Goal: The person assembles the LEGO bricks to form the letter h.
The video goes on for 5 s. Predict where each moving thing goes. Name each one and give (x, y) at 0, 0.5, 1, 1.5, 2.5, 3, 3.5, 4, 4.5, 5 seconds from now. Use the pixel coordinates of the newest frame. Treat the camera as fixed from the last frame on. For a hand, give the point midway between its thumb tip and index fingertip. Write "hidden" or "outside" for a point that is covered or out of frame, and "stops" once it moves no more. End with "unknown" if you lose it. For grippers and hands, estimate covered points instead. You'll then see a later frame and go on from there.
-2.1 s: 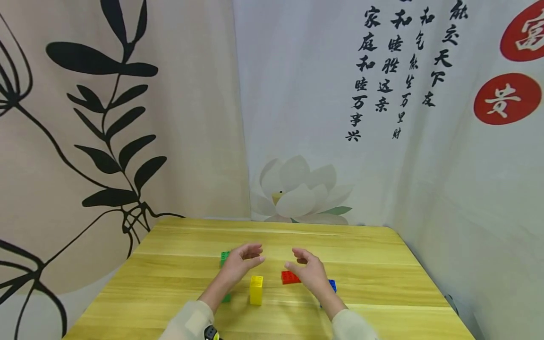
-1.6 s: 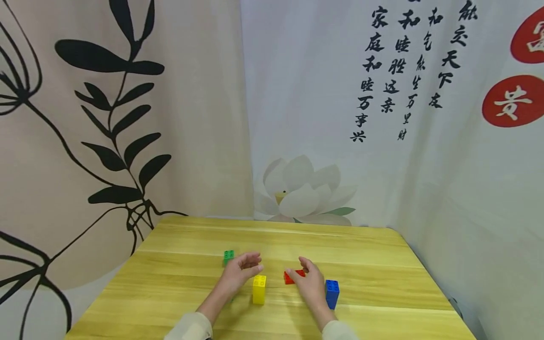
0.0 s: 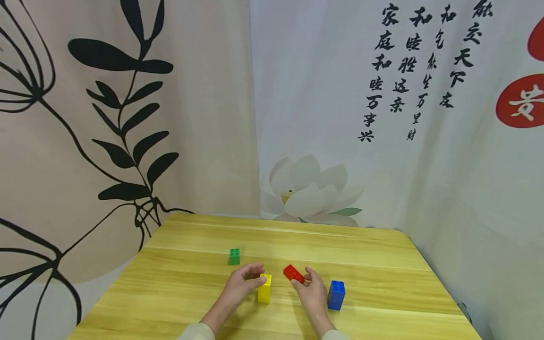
long red LEGO brick: (294, 275) (295, 275) (295, 275) (294, 275) (290, 263) (289, 252) (299, 247) (319, 248) (326, 256) (331, 263)
yellow LEGO brick stack: (264, 289) (264, 289) (265, 289) (265, 289) (272, 290) (275, 291) (281, 290) (291, 291) (298, 292) (307, 293)
left hand: (260, 271) (261, 274) (261, 276) (261, 278) (267, 280) (271, 281) (277, 281) (286, 283) (294, 284) (302, 284)
right hand: (294, 274) (293, 275) (294, 278) (294, 280) (289, 267) (289, 256) (301, 250) (320, 251) (327, 258) (333, 263)

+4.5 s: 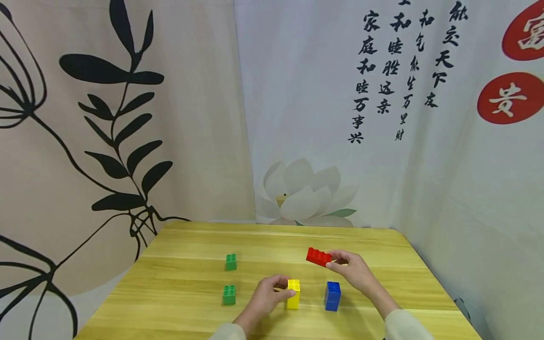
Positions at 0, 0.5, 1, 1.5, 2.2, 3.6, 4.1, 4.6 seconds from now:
long red LEGO brick: (319, 257) (324, 263) (328, 268) (327, 272) (325, 277) (323, 282) stops
yellow LEGO brick stack: (293, 294) (302, 294) (308, 295) (312, 295) (316, 296) (316, 300) stops
left hand: (289, 286) (297, 286) (305, 286) (309, 285) stops
right hand: (321, 259) (326, 264) (331, 269) (329, 272) (327, 276) (324, 282) stops

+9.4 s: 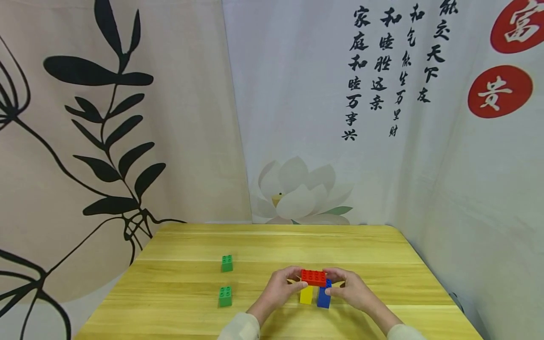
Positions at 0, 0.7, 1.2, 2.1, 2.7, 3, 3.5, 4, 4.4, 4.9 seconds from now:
long red LEGO brick: (314, 278) (314, 279) (314, 278) (313, 278) (313, 278) (312, 278) (299, 276) (283, 276) stops
yellow LEGO brick stack: (307, 295) (308, 295) (307, 295) (306, 295) (307, 295) (306, 295) (292, 293) (277, 293) stops
blue LEGO brick stack: (324, 296) (324, 296) (323, 296) (324, 295) (324, 296) (323, 295) (309, 293) (294, 293) stops
left hand: (303, 276) (304, 277) (303, 277) (303, 278) (303, 280) (302, 281) (288, 279) (273, 280) stops
right hand: (317, 279) (317, 279) (315, 278) (314, 279) (315, 278) (314, 279) (300, 277) (285, 277) (283, 278) (288, 277)

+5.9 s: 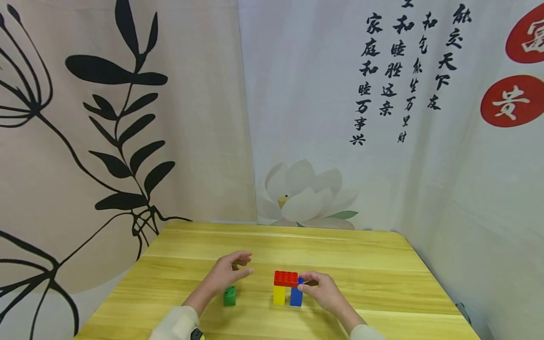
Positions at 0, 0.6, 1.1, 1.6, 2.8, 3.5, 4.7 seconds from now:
small green LEGO brick: (230, 296) (230, 296) (230, 296) (230, 296) (230, 294) (231, 285) (246, 261)
left hand: (248, 260) (233, 260) (224, 268) (219, 279) (224, 292) (225, 285) (241, 258)

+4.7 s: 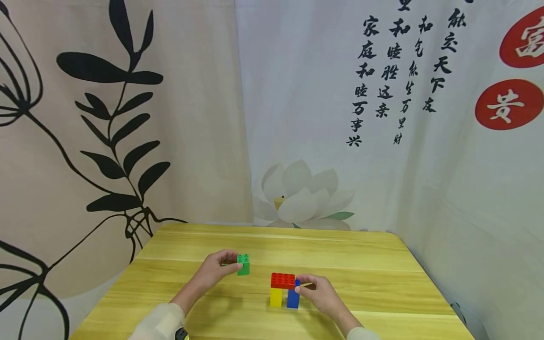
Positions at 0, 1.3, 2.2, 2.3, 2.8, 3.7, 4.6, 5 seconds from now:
small green LEGO brick: (243, 264) (265, 257) (274, 266) (274, 267) (276, 271) stops
left hand: (237, 260) (259, 254) (267, 262) (268, 263) (269, 267) stops

